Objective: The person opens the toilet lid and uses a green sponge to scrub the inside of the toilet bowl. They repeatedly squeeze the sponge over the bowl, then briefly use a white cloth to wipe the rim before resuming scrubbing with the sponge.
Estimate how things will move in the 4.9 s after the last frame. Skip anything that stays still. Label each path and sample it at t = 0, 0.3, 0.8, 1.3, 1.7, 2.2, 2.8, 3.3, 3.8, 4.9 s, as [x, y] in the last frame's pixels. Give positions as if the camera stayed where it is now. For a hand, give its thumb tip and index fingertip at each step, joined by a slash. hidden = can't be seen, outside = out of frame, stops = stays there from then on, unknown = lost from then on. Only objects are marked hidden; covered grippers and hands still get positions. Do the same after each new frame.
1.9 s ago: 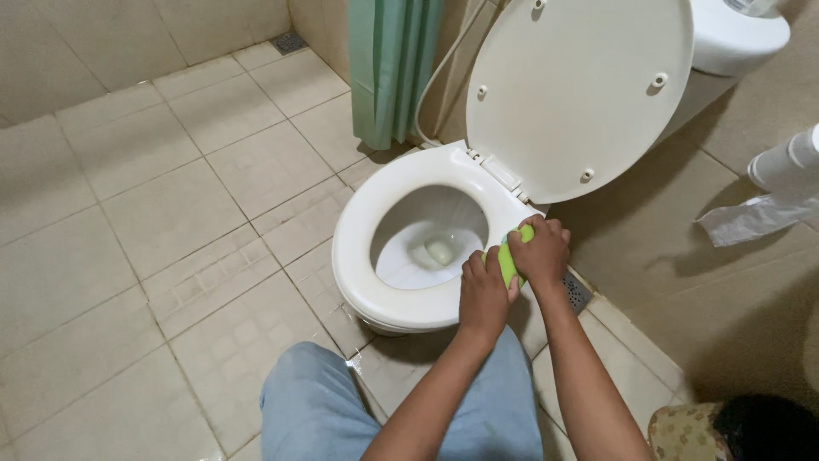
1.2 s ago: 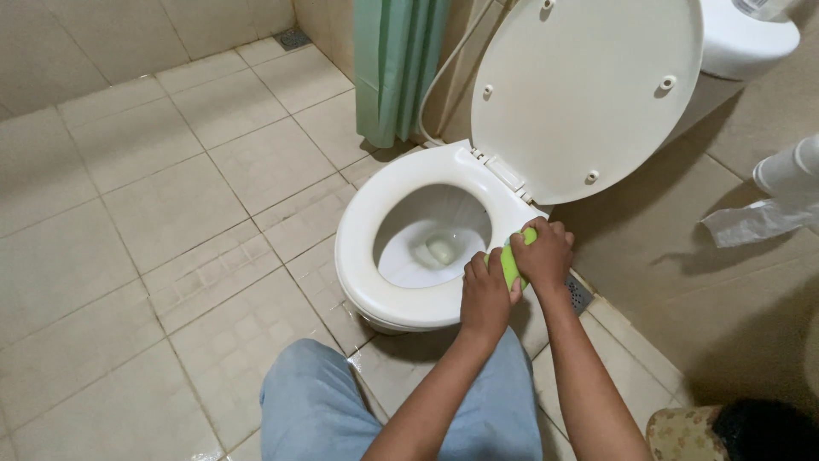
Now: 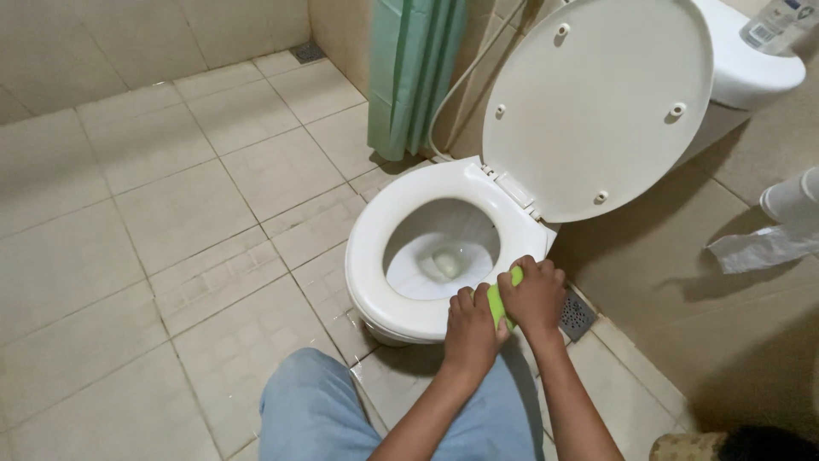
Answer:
green sponge: [502, 296] [498, 300] [490, 300] [477, 306] [467, 310] [460, 312] [447, 310] [440, 307] [434, 306] [398, 291]
left hand: [502, 320]/[483, 283] [494, 325]/[473, 286] [480, 295]/[469, 278] [468, 299]/[459, 285] [458, 301]/[450, 286] [450, 304]/[444, 288] [439, 302]/[433, 287] [427, 300]/[422, 284] [422, 293]/[415, 283] [383, 270]/[379, 262]
right hand: [504, 275]/[515, 267] [497, 277]/[506, 272] [497, 281]/[498, 272] [487, 282]/[490, 281] [477, 284]/[483, 286] [468, 291]/[475, 290] [451, 308]/[456, 282] [433, 331]/[444, 283] [426, 327]/[441, 286] [390, 313]/[413, 275]

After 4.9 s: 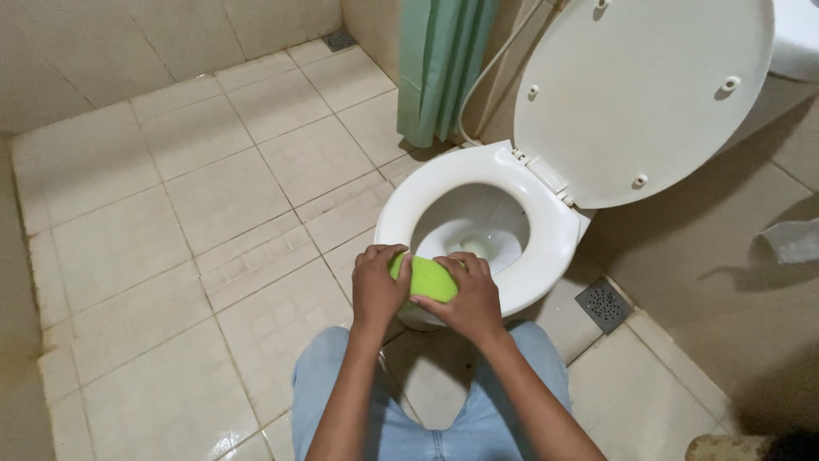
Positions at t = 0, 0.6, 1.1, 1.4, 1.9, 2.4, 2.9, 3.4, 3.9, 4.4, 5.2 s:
green sponge: [424, 278] [416, 268] [412, 258] [411, 254] [410, 252] [411, 264] [413, 270] [418, 280] [417, 282] [420, 284] [420, 266]
left hand: [409, 257]/[405, 248] [399, 249]/[397, 244] [395, 242]/[392, 237] [393, 235]/[390, 233] [392, 233]/[389, 231] [394, 246]/[391, 243] [397, 252]/[393, 250] [398, 261]/[396, 259] [399, 263]/[396, 261] [403, 266]/[399, 263] [406, 249]/[401, 243]
right hand: [415, 301]/[439, 262] [407, 290]/[426, 250] [404, 280]/[424, 244] [401, 274]/[421, 240] [400, 269]/[420, 238] [403, 282]/[425, 252] [406, 290]/[426, 260] [410, 302]/[429, 268] [412, 303]/[430, 269] [414, 302]/[433, 270] [417, 289]/[434, 256]

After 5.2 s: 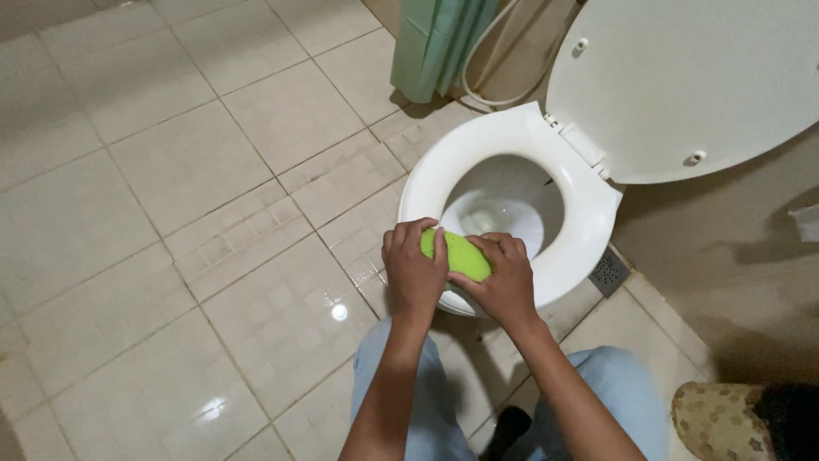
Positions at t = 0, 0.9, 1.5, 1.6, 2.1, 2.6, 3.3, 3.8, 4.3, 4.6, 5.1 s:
green sponge: [457, 255] [443, 203] [444, 196] [438, 192] [434, 177] [449, 174] [444, 167] [444, 162] [459, 157] [468, 153] [470, 145]
left hand: [441, 236]/[434, 228] [425, 189]/[415, 182] [423, 185]/[414, 172] [419, 179]/[408, 165] [426, 188]/[388, 161] [434, 183]/[404, 164] [449, 184]/[401, 152] [443, 183]/[408, 144] [464, 184]/[425, 148] [476, 178]/[436, 141] [473, 171]/[435, 132]
right hand: [451, 279]/[472, 241] [443, 227]/[455, 184] [442, 224]/[452, 178] [439, 218]/[448, 171] [439, 204]/[449, 141] [460, 198]/[460, 139] [460, 191]/[454, 138] [467, 186]/[463, 132] [477, 180]/[470, 130] [486, 175]/[478, 124] [487, 170]/[483, 119]

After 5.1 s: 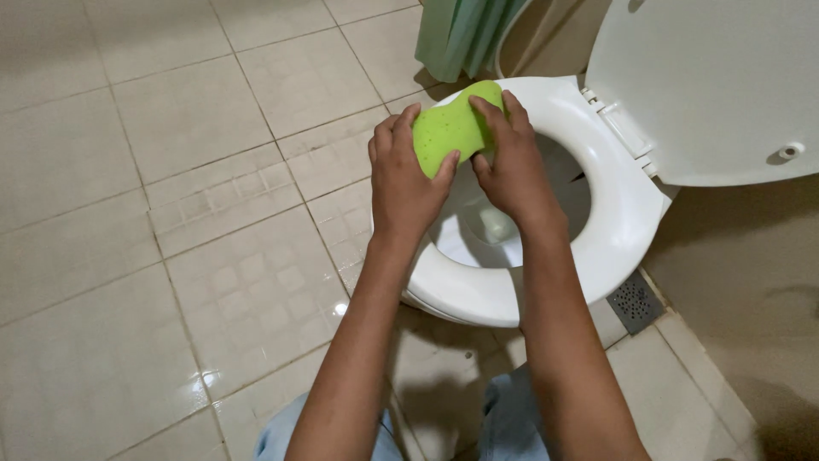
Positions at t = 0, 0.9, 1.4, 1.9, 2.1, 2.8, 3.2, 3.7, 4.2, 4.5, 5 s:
green sponge: [456, 128] [455, 123] [458, 105] [471, 85] [474, 88] [482, 91] [487, 91] [493, 88] [497, 88] [501, 89] [519, 94]
left hand: [455, 159]/[413, 105] [452, 154]/[421, 98] [444, 129]/[422, 70] [448, 115]/[430, 58] [455, 112]/[435, 58] [462, 115]/[449, 60] [467, 112]/[452, 55] [472, 110]/[457, 53] [477, 110]/[462, 51] [483, 111]/[466, 53] [500, 116]/[487, 59]
right hand: [475, 162]/[475, 99] [481, 154]/[482, 94] [479, 145]/[485, 74] [494, 130]/[495, 65] [500, 128]/[496, 65] [508, 130]/[508, 71] [512, 126]/[516, 70] [518, 124]/[523, 67] [519, 123]/[530, 67] [525, 123]/[536, 66] [544, 125]/[555, 72]

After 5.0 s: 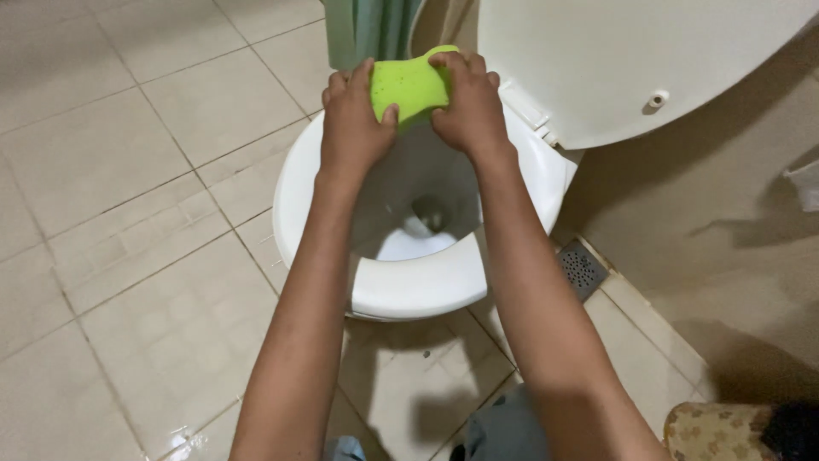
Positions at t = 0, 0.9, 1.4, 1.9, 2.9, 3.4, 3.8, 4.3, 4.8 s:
green sponge: [408, 87] [430, 92] [435, 92] [438, 94] [470, 104] [478, 109] [477, 110] [478, 115] [481, 123]
left hand: [394, 111]/[367, 58] [413, 113]/[384, 61] [416, 116]/[389, 65] [418, 116]/[396, 65] [459, 138]/[429, 69] [464, 141]/[444, 89] [464, 142]/[442, 91] [465, 146]/[446, 101] [467, 152]/[449, 111]
right hand: [442, 113]/[436, 60] [464, 119]/[458, 67] [463, 126]/[466, 66] [456, 128]/[462, 54] [492, 135]/[501, 75] [501, 140]/[508, 79] [500, 142]/[506, 78] [501, 150]/[507, 83] [503, 154]/[506, 92]

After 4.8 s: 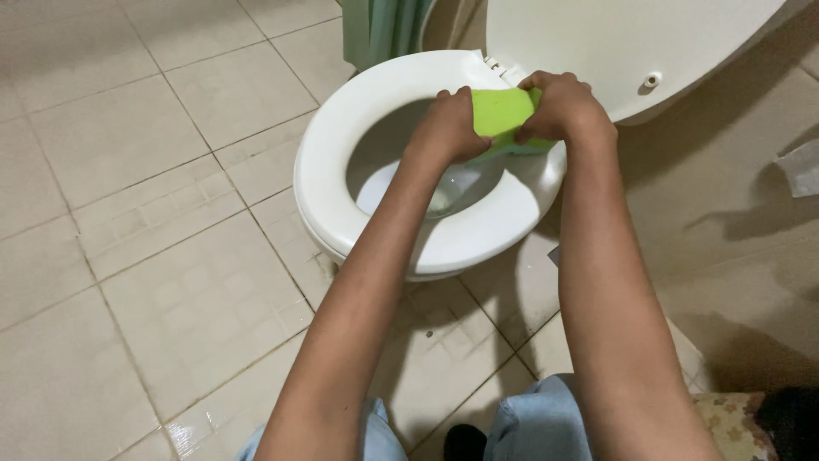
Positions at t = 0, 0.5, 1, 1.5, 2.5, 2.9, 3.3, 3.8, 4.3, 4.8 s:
green sponge: [500, 118] [500, 123] [500, 135] [505, 145] [503, 180] [501, 181] [503, 190] [501, 193] [501, 200] [498, 206]
left hand: [487, 143]/[472, 106] [486, 151]/[472, 115] [488, 165]/[481, 132] [494, 181]/[480, 153] [497, 220]/[456, 161] [491, 197]/[453, 161] [486, 193]/[462, 166] [484, 194]/[463, 173] [485, 198]/[463, 177] [480, 203]/[458, 185]
right hand: [520, 148]/[524, 92] [522, 154]/[522, 99] [526, 159]/[522, 109] [530, 171]/[522, 122] [516, 197]/[519, 150] [519, 198]/[515, 153] [516, 178]/[517, 155] [518, 178]/[516, 160] [519, 180]/[517, 166] [511, 182]/[509, 169]

